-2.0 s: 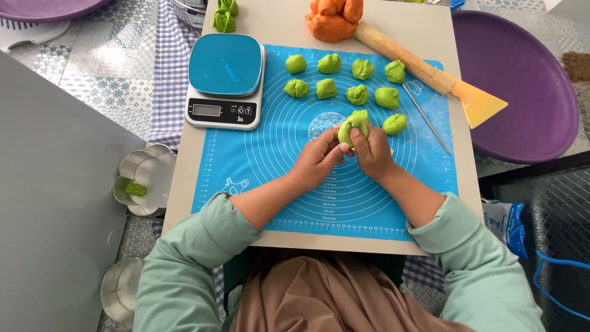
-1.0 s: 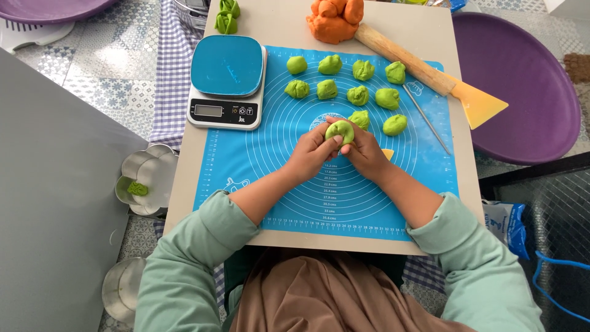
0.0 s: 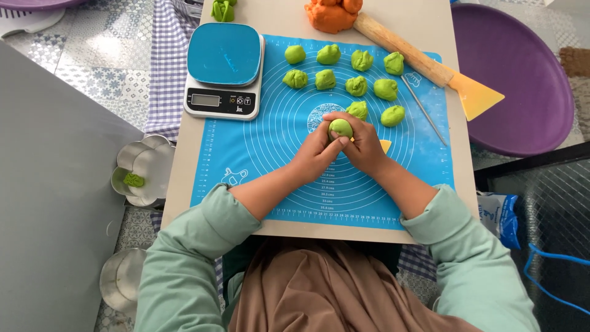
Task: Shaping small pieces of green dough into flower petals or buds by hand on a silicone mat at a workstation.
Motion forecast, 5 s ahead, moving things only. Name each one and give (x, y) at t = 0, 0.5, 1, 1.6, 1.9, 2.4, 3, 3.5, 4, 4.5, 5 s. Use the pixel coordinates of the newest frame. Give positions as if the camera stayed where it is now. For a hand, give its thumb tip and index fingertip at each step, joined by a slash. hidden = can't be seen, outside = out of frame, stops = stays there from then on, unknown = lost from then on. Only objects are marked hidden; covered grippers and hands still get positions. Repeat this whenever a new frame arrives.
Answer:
left hand: (344, 137)/(343, 130) (341, 131)/(347, 133) (335, 132)/(344, 128) (336, 125)/(344, 134) (336, 126)/(343, 129) (333, 134)/(341, 118) (337, 131)/(339, 109) (326, 127)/(333, 117) (334, 145)/(340, 111) (336, 129)/(340, 110) (341, 132)/(351, 127)
right hand: (331, 130)/(324, 114) (332, 146)/(330, 109) (323, 140)/(330, 121) (332, 130)/(331, 114) (337, 153)/(328, 111) (334, 131)/(323, 110) (346, 129)/(336, 97) (324, 142)/(327, 102) (342, 122)/(333, 107) (344, 131)/(341, 101) (331, 129)/(335, 122)

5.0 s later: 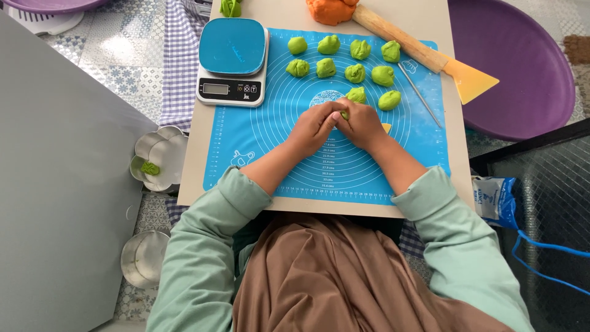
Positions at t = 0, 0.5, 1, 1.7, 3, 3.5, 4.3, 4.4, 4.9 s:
green dough piece: (344, 113) (342, 112) (340, 109) (341, 101) (334, 140) (355, 137) (411, 169) (418, 173) (431, 177)
small yellow scraper: (386, 127) (386, 127) (386, 127) (386, 127) (386, 127) (368, 121) (417, 123) (424, 126) (424, 126)
left hand: (338, 112)/(348, 107) (330, 107)/(338, 94) (329, 109)/(342, 98) (334, 111)/(336, 94) (343, 160)/(332, 118) (298, 156)/(286, 120) (280, 200)/(275, 188) (264, 197)/(261, 187) (263, 198)/(259, 186)
right hand: (330, 112)/(334, 106) (350, 106)/(338, 99) (333, 110)/(336, 110) (346, 108)/(338, 89) (326, 141)/(326, 130) (344, 148)/(354, 129) (422, 143)/(425, 147) (409, 170)/(409, 170) (392, 190)/(401, 189)

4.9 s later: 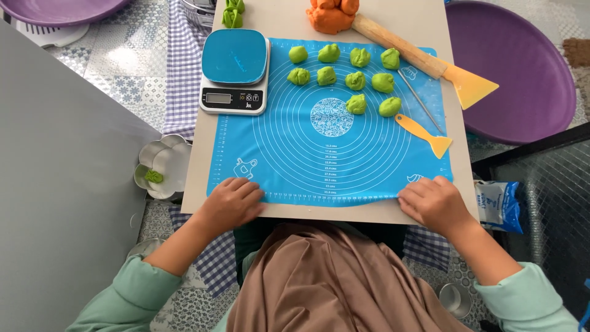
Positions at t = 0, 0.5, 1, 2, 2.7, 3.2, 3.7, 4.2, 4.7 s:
green dough piece: (434, 184) (448, 188) (464, 192) hidden hidden hidden hidden hidden hidden
left hand: (267, 206)/(263, 194) (262, 184)/(260, 183) (252, 156)/(248, 170) (352, 199)/(335, 159) (349, 200)/(332, 161) (350, 203)/(334, 163) (350, 203)/(329, 166) (349, 200)/(331, 162) (350, 206)/(333, 165)
right hand: (395, 197)/(404, 196) (408, 178)/(412, 173) (463, 179)/(450, 175) (328, 133)/(330, 136) (291, 108)/(310, 96) (309, 124)/(318, 126) (299, 138)/(318, 124) (282, 92)/(304, 77) (310, 123)/(307, 119)

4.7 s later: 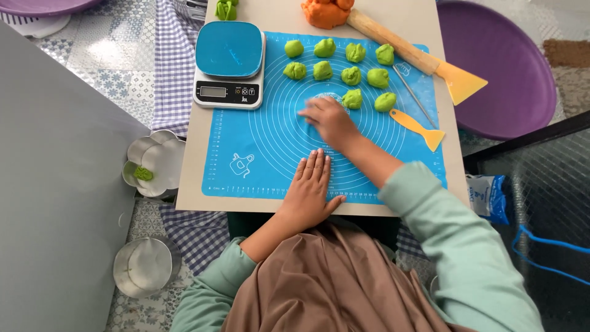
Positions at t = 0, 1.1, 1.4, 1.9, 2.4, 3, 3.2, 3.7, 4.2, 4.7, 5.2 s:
wrinkled green dough ball: (322, 71) (322, 71) (319, 59) stops
left hand: (346, 199)/(328, 159) (349, 198)/(326, 158) (346, 197)/(329, 157) (329, 181)/(320, 151) (333, 179)/(304, 145) (333, 178)/(306, 142) (333, 179)/(307, 145) (334, 180)/(305, 145) (334, 177)/(306, 141) (334, 179)/(306, 144) (330, 180)/(307, 145)
right hand: (305, 118)/(301, 114) (286, 97)/(309, 84) (288, 100)/(296, 69) (318, 149)/(324, 148) (287, 112)/(302, 99) (285, 107)/(293, 79) (300, 128)/(304, 107) (297, 125)/(301, 95) (278, 79)/(300, 43) (305, 136)/(303, 118) (300, 139)/(304, 126)

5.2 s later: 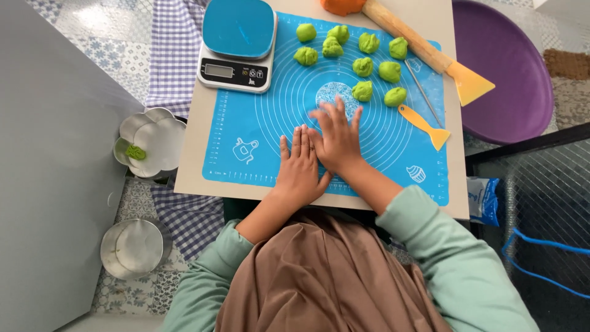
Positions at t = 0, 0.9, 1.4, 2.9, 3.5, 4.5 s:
right hand: (306, 129)/(311, 116) (297, 101)/(299, 77) (310, 126)/(309, 110) (319, 135)/(330, 133) (305, 78)/(321, 71) (309, 138)/(323, 140)

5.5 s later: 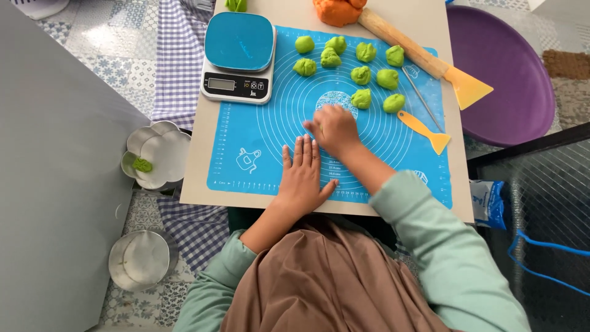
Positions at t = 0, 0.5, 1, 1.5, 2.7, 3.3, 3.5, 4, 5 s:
right hand: (304, 124)/(321, 127) (310, 144)/(322, 131) (299, 97)/(318, 80) (305, 116)/(309, 99) (303, 84)/(318, 74) (310, 154)/(329, 162) (311, 161)/(324, 144) (297, 107)/(314, 86) (324, 142)/(321, 139)

